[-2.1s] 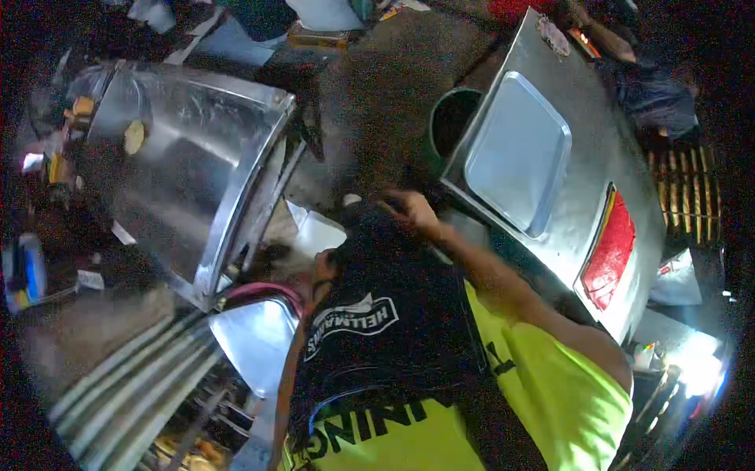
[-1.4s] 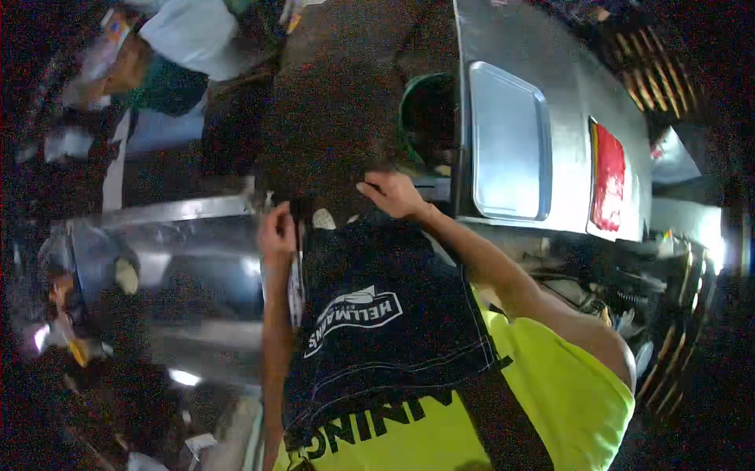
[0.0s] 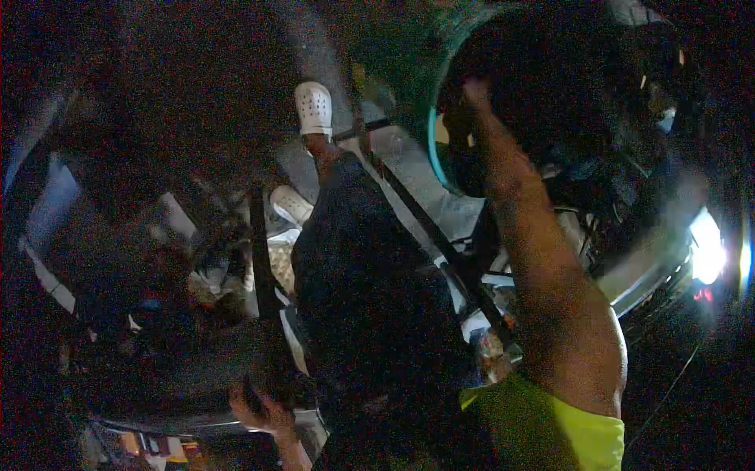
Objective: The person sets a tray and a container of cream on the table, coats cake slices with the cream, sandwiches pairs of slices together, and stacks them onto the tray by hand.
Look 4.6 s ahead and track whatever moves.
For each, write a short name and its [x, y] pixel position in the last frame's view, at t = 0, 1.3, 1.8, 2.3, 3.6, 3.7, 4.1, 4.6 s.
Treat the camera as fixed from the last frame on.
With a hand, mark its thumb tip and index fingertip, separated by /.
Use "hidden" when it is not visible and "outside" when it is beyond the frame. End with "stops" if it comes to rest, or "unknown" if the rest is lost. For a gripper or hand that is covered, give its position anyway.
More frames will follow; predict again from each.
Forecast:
white cut-jug cream container: hidden hidden [419, 68] [428, 70] [583, 279] [590, 274] [612, 240] [623, 177]
left hand: [256, 390]/[241, 385] [268, 387]/[250, 383] [275, 356]/[249, 353] [307, 309]/[276, 304] [418, 297]/[411, 293] [486, 290]/[484, 287] [554, 270]/[555, 268] [537, 248]/[543, 245]
right hand: [463, 83]/[472, 70] [440, 103]/[445, 97] [450, 109]/[449, 108] [468, 102]/[462, 99] [605, 289]/[606, 286] [610, 283]/[610, 279] [631, 247]/[636, 240] [640, 181]/[642, 175]

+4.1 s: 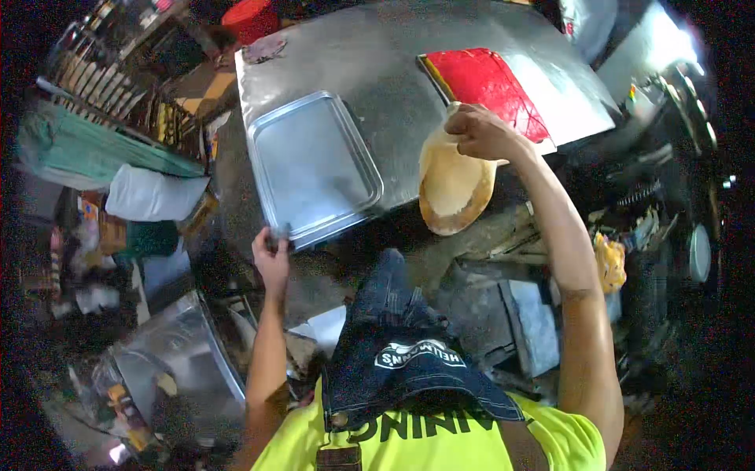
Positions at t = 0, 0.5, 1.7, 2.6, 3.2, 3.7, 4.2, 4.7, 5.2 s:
white cut-jug cream container: [455, 179] [421, 121] [411, 111] stops
red triangular cake slice: hidden hidden [483, 142] [481, 141] [388, 160] [407, 125] [414, 116] [306, 204] [291, 229]
red triangular cake slice: hidden hidden [496, 143] [495, 140] [413, 113] [435, 105] [482, 124] [372, 166] [292, 226]
left hand: [283, 235]/[267, 227] [294, 237]/[281, 227] [486, 137]/[476, 137] [484, 135]/[481, 133] [390, 158]/[382, 153] [412, 126]/[401, 120] [422, 115]/[414, 115] [318, 205]/[306, 198] [296, 238]/[275, 230]
right hand: [466, 144]/[453, 131] [418, 98]/[402, 95] [506, 150]/[504, 152] [496, 147]/[495, 153] [416, 120]/[425, 114] [442, 103]/[445, 105] [491, 124]/[488, 125] [388, 168]/[382, 158] [304, 228]/[288, 217]

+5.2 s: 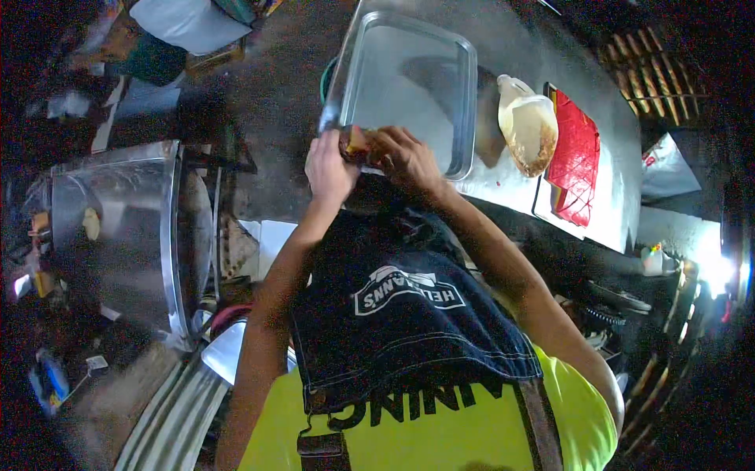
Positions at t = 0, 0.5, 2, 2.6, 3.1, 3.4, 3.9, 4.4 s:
red triangular cake slice: hidden hidden [555, 202] [561, 203] [491, 145] [451, 141] [504, 141] [520, 124]
red triangular cake slice: hidden hidden [578, 214] [584, 217] [561, 148] [529, 122] [561, 147] [580, 190]
left hand: [355, 158]/[341, 136] [333, 159]/[348, 126] [569, 204]/[561, 204] [573, 206]/[570, 205] [509, 156]/[506, 148] [465, 152]/[462, 136] [524, 153]/[515, 132] [536, 140]/[532, 114]
right hand: [380, 159]/[372, 135] [371, 162]/[372, 131] [574, 215]/[567, 216] [577, 223]/[571, 223] [554, 160]/[556, 160] [521, 131]/[533, 133] [558, 149]/[556, 153] [574, 190]/[569, 193]

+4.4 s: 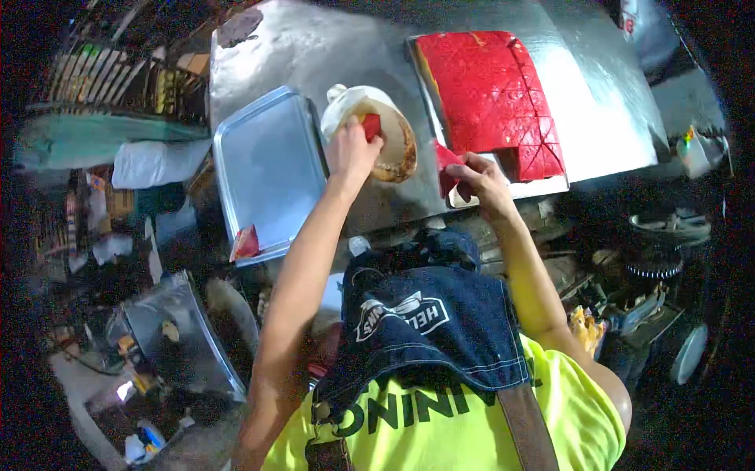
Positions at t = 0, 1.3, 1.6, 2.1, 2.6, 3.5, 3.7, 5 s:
red triangular cake slice: [370, 126] [258, 236] stops
red triangular cake slice: [447, 166] [286, 224] [273, 230] stops
red triangular cake slice: hidden hidden hidden hidden hidden [510, 156] [511, 154] [296, 217]
red triangular cake slice: hidden hidden hidden hidden hidden [534, 168] [538, 164] [361, 130]
left hand: [377, 140]/[356, 116] [247, 257]/[237, 238] [247, 259]/[237, 237] [247, 261]/[242, 237] [248, 273]/[216, 241] [526, 162]/[524, 167] [528, 159]/[527, 169] [269, 241]/[260, 225]
right hand: [449, 167]/[451, 172] [284, 242]/[280, 220] [275, 249]/[262, 230] [267, 253]/[252, 230] [277, 256]/[270, 220] [538, 170]/[531, 176] [542, 167]/[535, 176] [361, 137]/[381, 130]

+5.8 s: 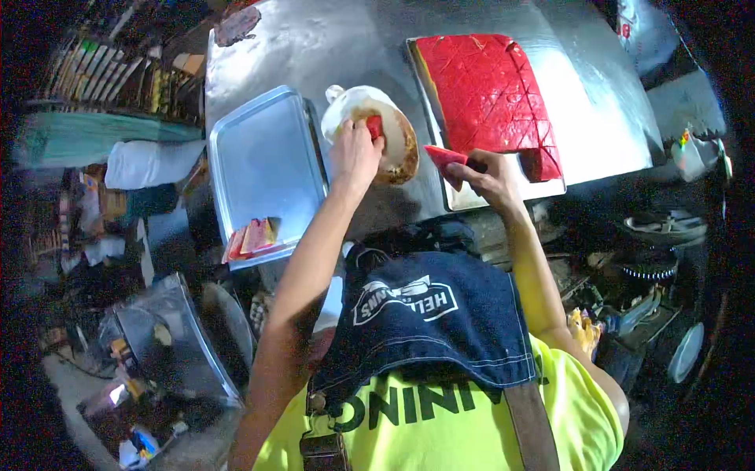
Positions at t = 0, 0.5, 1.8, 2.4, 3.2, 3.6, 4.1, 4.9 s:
red triangular cake slice: [374, 127] [294, 190] [275, 231] stops
red triangular cake slice: [447, 162] [366, 184] [288, 227] [301, 224] [291, 229] stops
red triangular cake slice: hidden hidden hidden hidden [543, 164] [540, 171] [458, 179] [299, 195]
red triangular cake slice: hidden hidden hidden hidden [551, 166] [548, 175] [476, 179] [366, 129]
left hand: [384, 136]/[366, 123] [299, 208]/[273, 181] [247, 267]/[230, 231] [249, 266]/[240, 234] [542, 191]/[529, 180] [539, 177]/[527, 172] [445, 183]/[442, 166] [302, 203]/[287, 182]
right hand: [452, 165]/[460, 173] [366, 196]/[366, 179] [287, 248]/[275, 228] [300, 249]/[293, 218] [556, 153]/[557, 156] [551, 168]/[549, 173] [480, 177]/[474, 175] [367, 140]/[378, 120]

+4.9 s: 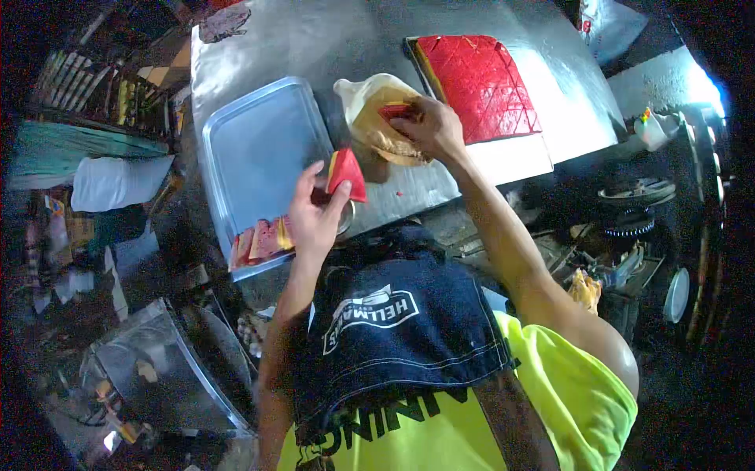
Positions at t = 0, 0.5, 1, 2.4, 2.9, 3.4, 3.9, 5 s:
red triangular cake slice: [346, 174] [406, 115] [288, 187] [321, 221] [317, 219] [314, 220] [320, 225] [378, 193]
red triangular cake slice: [398, 113] [495, 126] [403, 168] [337, 200] [324, 210] [323, 215] [331, 223] [385, 191]
left hand: [347, 183]/[325, 164] [407, 115]/[389, 101] [298, 196]/[260, 171] [327, 231]/[322, 208] [312, 232]/[313, 213] [304, 234]/[306, 219] [308, 239]/[314, 212] [468, 120]/[468, 126]
right hand: [400, 123]/[407, 105] [498, 123]/[486, 125] [412, 177]/[401, 168] [346, 208]/[334, 186] [337, 210]/[324, 195] [344, 205]/[328, 201] [349, 228]/[338, 207] [494, 127]/[488, 134]

